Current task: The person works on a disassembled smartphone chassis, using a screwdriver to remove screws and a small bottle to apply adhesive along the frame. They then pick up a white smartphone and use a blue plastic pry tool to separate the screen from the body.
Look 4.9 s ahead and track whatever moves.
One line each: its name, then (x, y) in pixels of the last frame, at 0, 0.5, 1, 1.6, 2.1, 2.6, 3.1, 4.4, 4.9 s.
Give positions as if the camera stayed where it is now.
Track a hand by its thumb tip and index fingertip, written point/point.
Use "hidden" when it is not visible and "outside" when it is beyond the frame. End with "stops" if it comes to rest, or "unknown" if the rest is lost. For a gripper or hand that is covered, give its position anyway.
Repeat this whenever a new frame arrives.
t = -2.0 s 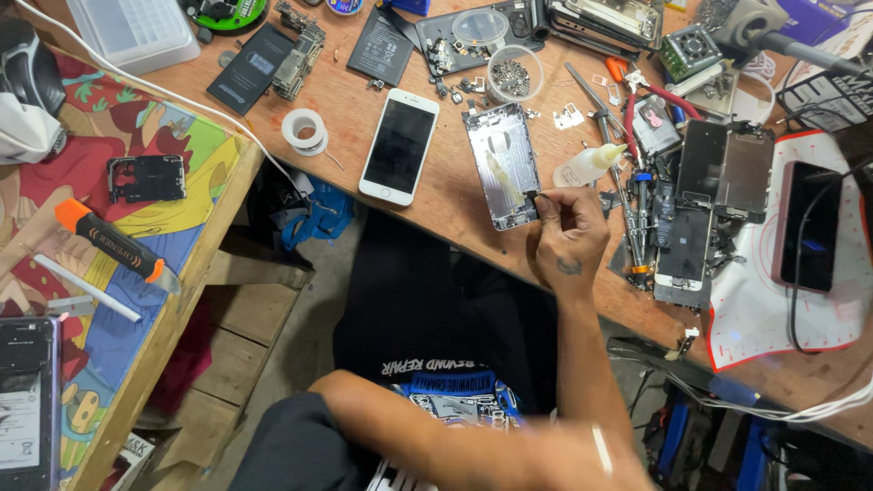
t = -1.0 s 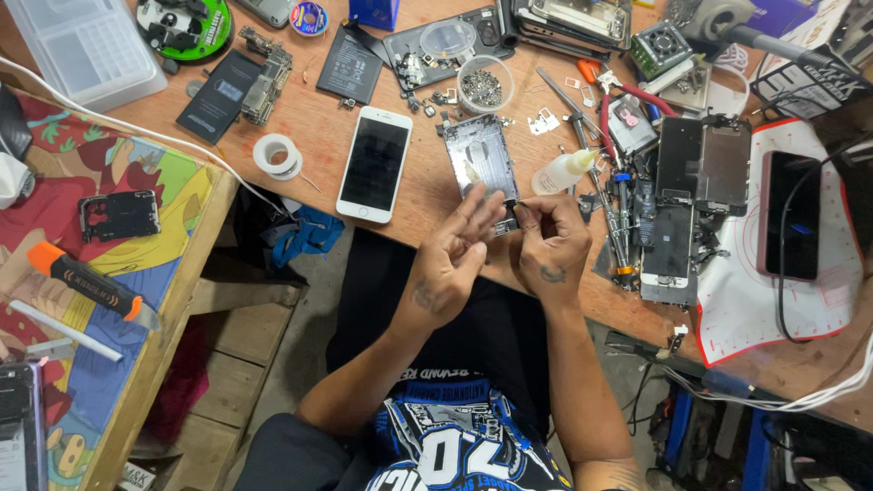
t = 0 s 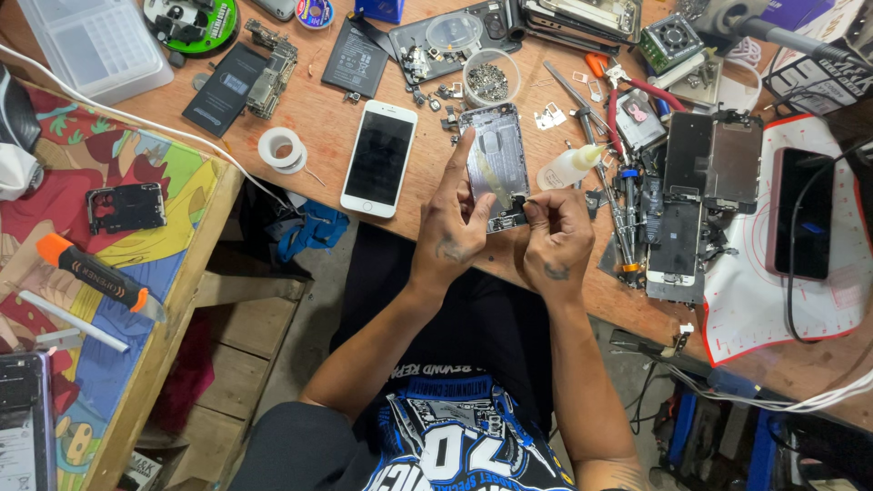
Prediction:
small adhesive bottle with yellow nozzle: (567, 168) (567, 168) (567, 168) (567, 168) (567, 168) (567, 168) (566, 162) (599, 195) (604, 168)
right hand: (527, 201)/(532, 203) (526, 208)/(531, 207) (522, 202)/(525, 195) (508, 211)/(517, 192) (516, 201)/(520, 199) (523, 211)/(521, 199) (542, 180)/(577, 143) (607, 213)/(594, 179) (575, 185)/(612, 161)

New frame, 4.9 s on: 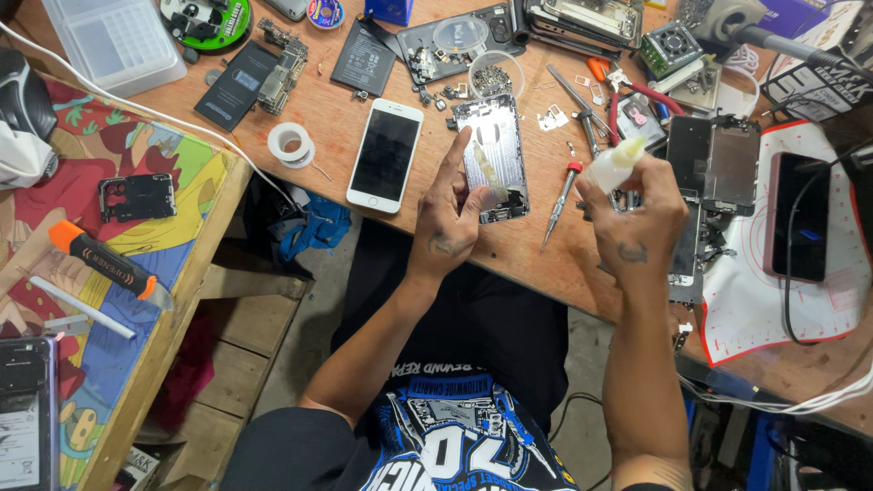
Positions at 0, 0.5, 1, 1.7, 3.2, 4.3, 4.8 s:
small adhesive bottle with yellow nozzle: (610, 166) (560, 158) stops
left hand: (484, 192)/(461, 128) (485, 191)/(468, 129) (485, 195)/(471, 135) (487, 195)/(479, 135) stops
right hand: (581, 183)/(618, 160) (531, 175)/(571, 147) (510, 212)/(527, 189) (518, 203)/(522, 200) (518, 203)/(520, 205) (522, 198)/(526, 202) (526, 203)/(527, 206)

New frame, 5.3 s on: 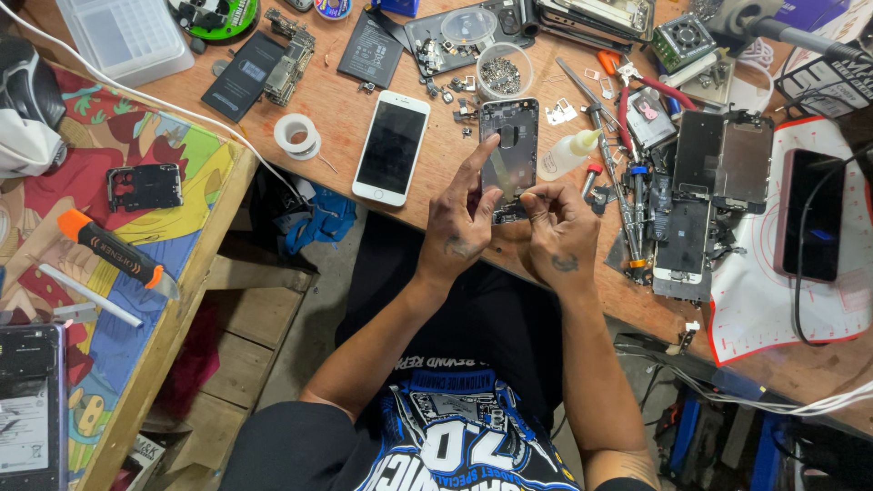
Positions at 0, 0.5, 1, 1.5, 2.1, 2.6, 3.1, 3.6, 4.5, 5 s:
small black flex cable part: (522, 199) (523, 201) (525, 200) (522, 201) (522, 202) (521, 200) (524, 203) (518, 209) stops
left hand: (499, 193)/(491, 133) (498, 191)/(487, 129) (498, 191)/(489, 129) (497, 192)/(490, 130) (495, 189)/(483, 126) (493, 188)/(485, 128) (494, 190)/(486, 128) (495, 186)/(480, 124) (498, 191)/(482, 125) (495, 189)/(474, 122)
right hand: (526, 194)/(528, 194) (530, 195)/(532, 197) (531, 194)/(535, 196) (528, 191)/(531, 195) (530, 195)/(534, 197) (520, 205)/(531, 197) (520, 204)/(531, 197) (508, 218)/(518, 200) (506, 215)/(513, 208) (496, 234)/(505, 204)

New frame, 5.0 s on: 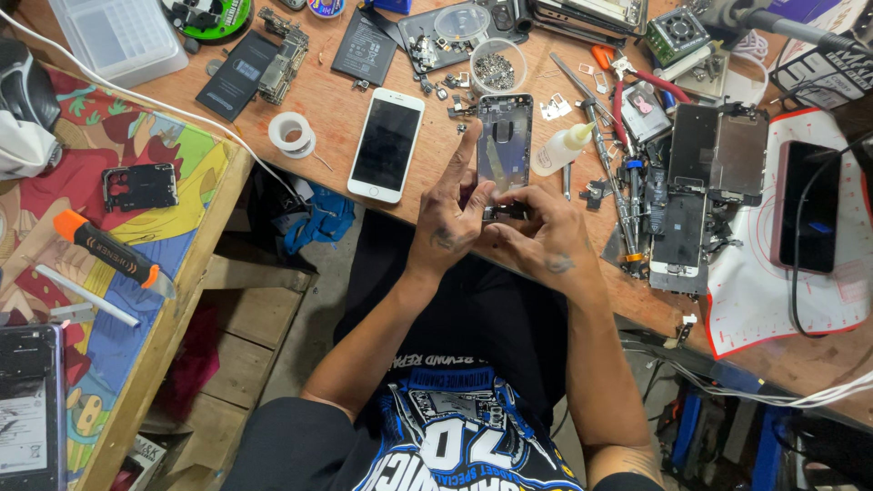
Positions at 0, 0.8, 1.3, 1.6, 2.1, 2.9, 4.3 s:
right hand: (492, 231)/(501, 201) (496, 227)/(497, 209) (496, 227)/(499, 202) (494, 231)/(497, 214) (497, 232)/(499, 214) (490, 231)/(505, 204) (515, 206)/(516, 201)

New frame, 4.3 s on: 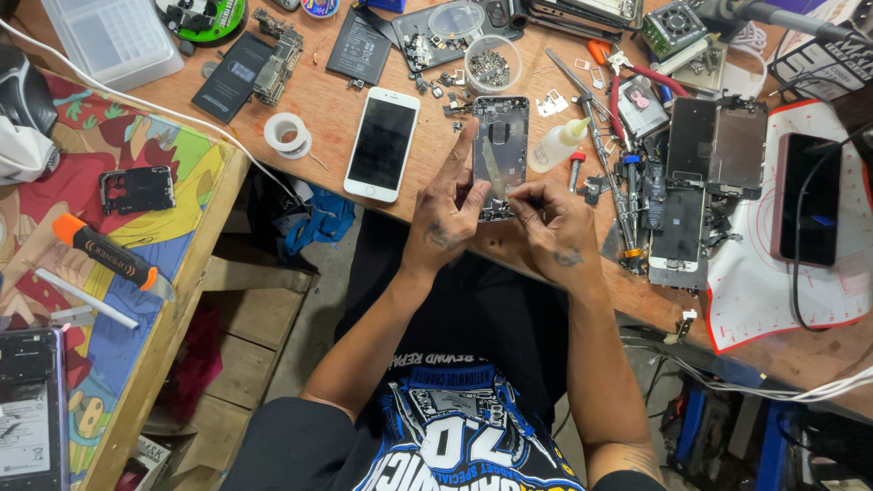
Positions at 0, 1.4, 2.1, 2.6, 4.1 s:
disassembled phone chassis: (501, 157) (498, 161) (496, 168) (493, 168) (526, 150)
small black flex cable part: (516, 205) (630, 198) (655, 219) hidden hidden
left hand: (485, 187)/(466, 118) (486, 193)/(460, 125) (481, 190)/(448, 129) (480, 187)/(460, 137) (487, 144)/(473, 111)
right hand: (513, 204)/(514, 198) (628, 200)/(639, 189) (646, 216)/(660, 208) (670, 217)/(687, 203) (608, 163)/(622, 148)

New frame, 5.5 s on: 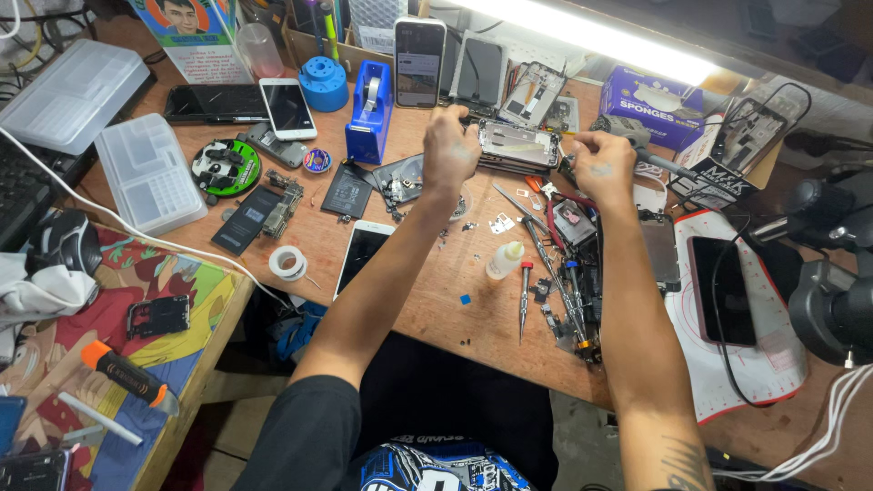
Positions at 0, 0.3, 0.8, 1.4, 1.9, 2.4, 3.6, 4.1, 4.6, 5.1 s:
white smartphone: (360, 256) (360, 256) (360, 256) (359, 272) (448, 310) (442, 318) (441, 320) (428, 273) (415, 270) (404, 268)
orange-capped screwdriver: (574, 311) (574, 311) (574, 311) (574, 311) (574, 311) (574, 311) (574, 311) (574, 311) (570, 310) (492, 331)
left hand: (474, 127)/(465, 111) (378, 233)/(375, 220) (387, 297)/(338, 260) (382, 295)/(336, 267) (456, 345)/(413, 296) (465, 339)/(416, 289) (441, 332)/(443, 316) (446, 285)/(432, 279) (432, 279)/(422, 269) (425, 279)/(414, 270)
right hand: (578, 143)/(578, 139) (593, 201)/(595, 194) (462, 316)/(464, 305) (484, 321)/(488, 310) (462, 308)/(475, 267) (471, 325)/(430, 305) (458, 316)/(459, 280) (560, 304)/(568, 304) (575, 293)/(588, 292) (483, 328)/(492, 318)

